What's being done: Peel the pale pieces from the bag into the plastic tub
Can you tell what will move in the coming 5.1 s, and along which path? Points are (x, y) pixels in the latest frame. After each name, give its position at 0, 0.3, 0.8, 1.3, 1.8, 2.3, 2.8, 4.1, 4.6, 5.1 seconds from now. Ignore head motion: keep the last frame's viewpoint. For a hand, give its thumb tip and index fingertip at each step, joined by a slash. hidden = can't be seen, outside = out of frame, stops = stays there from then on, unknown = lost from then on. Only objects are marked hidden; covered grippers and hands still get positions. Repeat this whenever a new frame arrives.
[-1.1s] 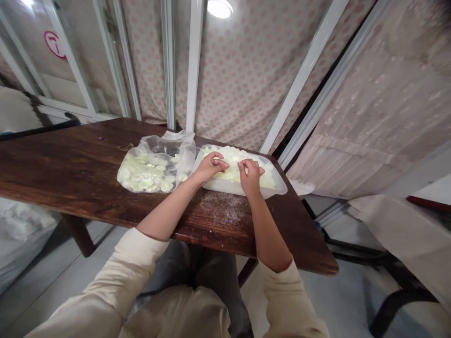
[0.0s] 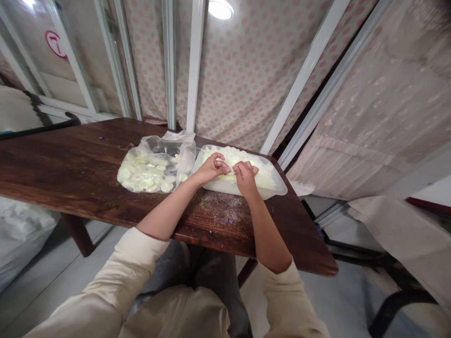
thin pale piece: (225, 164) (227, 165) (220, 163) (233, 167) (233, 169) (234, 168) (235, 171) (215, 163) hidden hidden
left hand: (231, 171)/(224, 160) (231, 169)/(221, 161) (231, 167)/(222, 159) (234, 168)/(234, 168) (231, 170)/(233, 169) (232, 178)/(231, 163) (235, 175)/(233, 171) (221, 163)/(221, 164) (218, 171)/(219, 170) (204, 159)/(211, 157)
right hand: (234, 167)/(232, 173) (231, 167)/(231, 172) (234, 165)/(235, 171) (235, 165)/(234, 170) (240, 168)/(237, 170) (239, 171)/(236, 170) (239, 171)/(236, 171) (243, 165)/(240, 167) (228, 174)/(229, 180) (260, 162)/(256, 162)

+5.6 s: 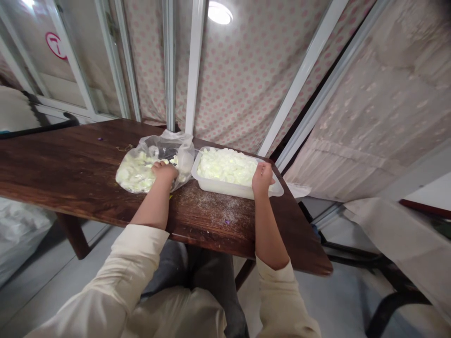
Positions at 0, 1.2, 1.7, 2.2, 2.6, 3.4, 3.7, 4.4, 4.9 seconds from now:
pale layered piece: hidden (171, 150) (213, 157) (229, 168) (230, 170) (232, 171) stops
left hand: (176, 171)/(172, 168) (173, 151)/(171, 150) (218, 158)/(215, 156) (230, 170)/(230, 170) (231, 172)/(232, 172) (232, 171)/(234, 172) (233, 172)/(230, 176) (234, 170)/(235, 170) (234, 171)/(236, 172)
right hand: (262, 165)/(258, 165) (261, 165)/(256, 167) (243, 170)/(241, 168) (231, 171)/(229, 176) (231, 171)/(234, 180) (236, 169)/(234, 179) (236, 168)/(237, 179) (238, 167)/(239, 178) (239, 166)/(233, 177)

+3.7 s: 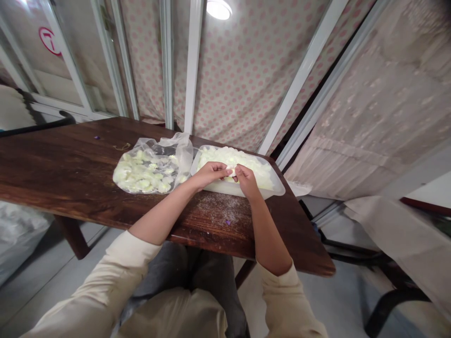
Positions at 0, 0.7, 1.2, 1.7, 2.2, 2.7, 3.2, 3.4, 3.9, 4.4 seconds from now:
left hand: (233, 171)/(230, 176) (234, 169)/(235, 169) (234, 171)/(236, 172) (234, 171)/(235, 169) (234, 170)/(236, 171) (232, 166)/(230, 172) (231, 166)/(229, 167) (231, 168)/(230, 166) (229, 171)/(228, 166) (230, 171)/(226, 169)
right hand: (236, 167)/(237, 179) (238, 166)/(239, 177) (239, 166)/(233, 176) (240, 164)/(240, 180) (238, 165)/(235, 178) (236, 165)/(236, 172) (232, 166)/(234, 168) stops

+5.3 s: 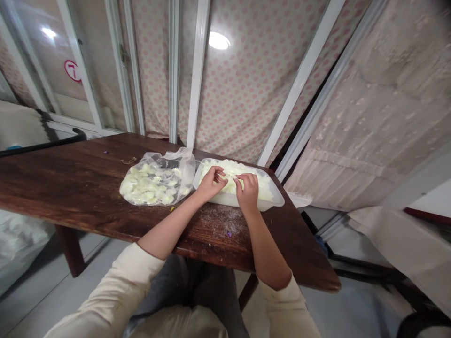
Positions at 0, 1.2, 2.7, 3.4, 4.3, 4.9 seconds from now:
pale layered piece: (225, 177) (230, 183) (229, 187) (225, 182) (230, 183) (229, 182)
left hand: (226, 179)/(225, 174) (232, 181)/(227, 187) (232, 181)/(224, 189) (226, 174)/(223, 184) (230, 179)/(226, 187) (233, 183)/(229, 187)
right hand: (236, 180)/(233, 179) (240, 177)/(240, 184) (234, 178)/(234, 184) (245, 177)/(248, 179) (242, 176)/(244, 178) (235, 177)/(235, 184)

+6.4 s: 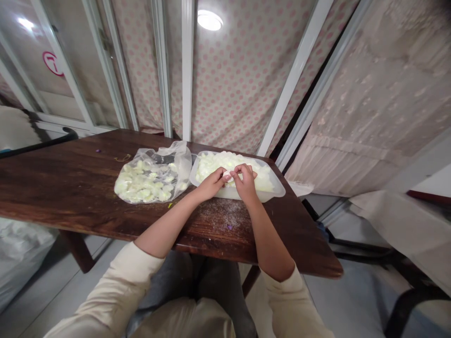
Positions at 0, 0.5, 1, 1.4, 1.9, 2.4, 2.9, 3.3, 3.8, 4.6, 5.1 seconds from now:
pale layered piece: (227, 176) (227, 176) (223, 173) (224, 175) (222, 176) (224, 175) (219, 174) (219, 176) (221, 177) (220, 172) (218, 171)
left hand: (230, 176)/(227, 180) (230, 176)/(226, 181) (224, 175)/(226, 170) (230, 175)/(224, 181) (231, 175)/(223, 180) (231, 177)/(227, 180) (228, 174)/(224, 178) (226, 175)/(226, 179) (230, 180)/(224, 181) (223, 172)/(224, 166) (222, 172)/(220, 170)
right hand: (232, 171)/(233, 174) (245, 167)/(243, 172) (237, 170)/(237, 177) (232, 172)/(233, 177) (243, 168)/(244, 169) (233, 170)/(234, 178) (239, 168)/(241, 181) (240, 168)/(240, 172) (235, 170)/(239, 180) (244, 171)/(243, 168) (251, 166)/(251, 173)

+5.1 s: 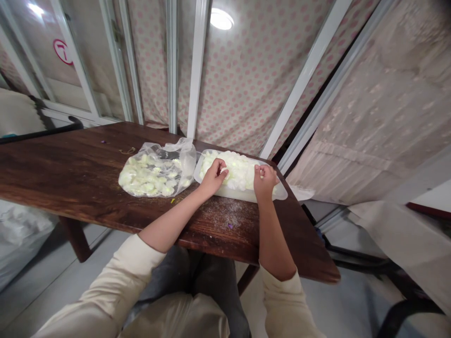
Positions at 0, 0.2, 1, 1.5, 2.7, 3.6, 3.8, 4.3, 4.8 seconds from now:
left hand: (227, 171)/(225, 169) (224, 168)/(222, 167) (237, 178)/(229, 168) (235, 175)/(227, 170) (231, 171)/(233, 168) (234, 171)/(230, 177) stops
right hand: (256, 167)/(255, 174) (240, 176)/(242, 187) (236, 172)/(236, 178) (236, 171)/(239, 178) (239, 170)/(240, 171) (244, 169)/(243, 170) (236, 171)/(236, 177) (248, 168)/(248, 174) (240, 170)/(238, 175)

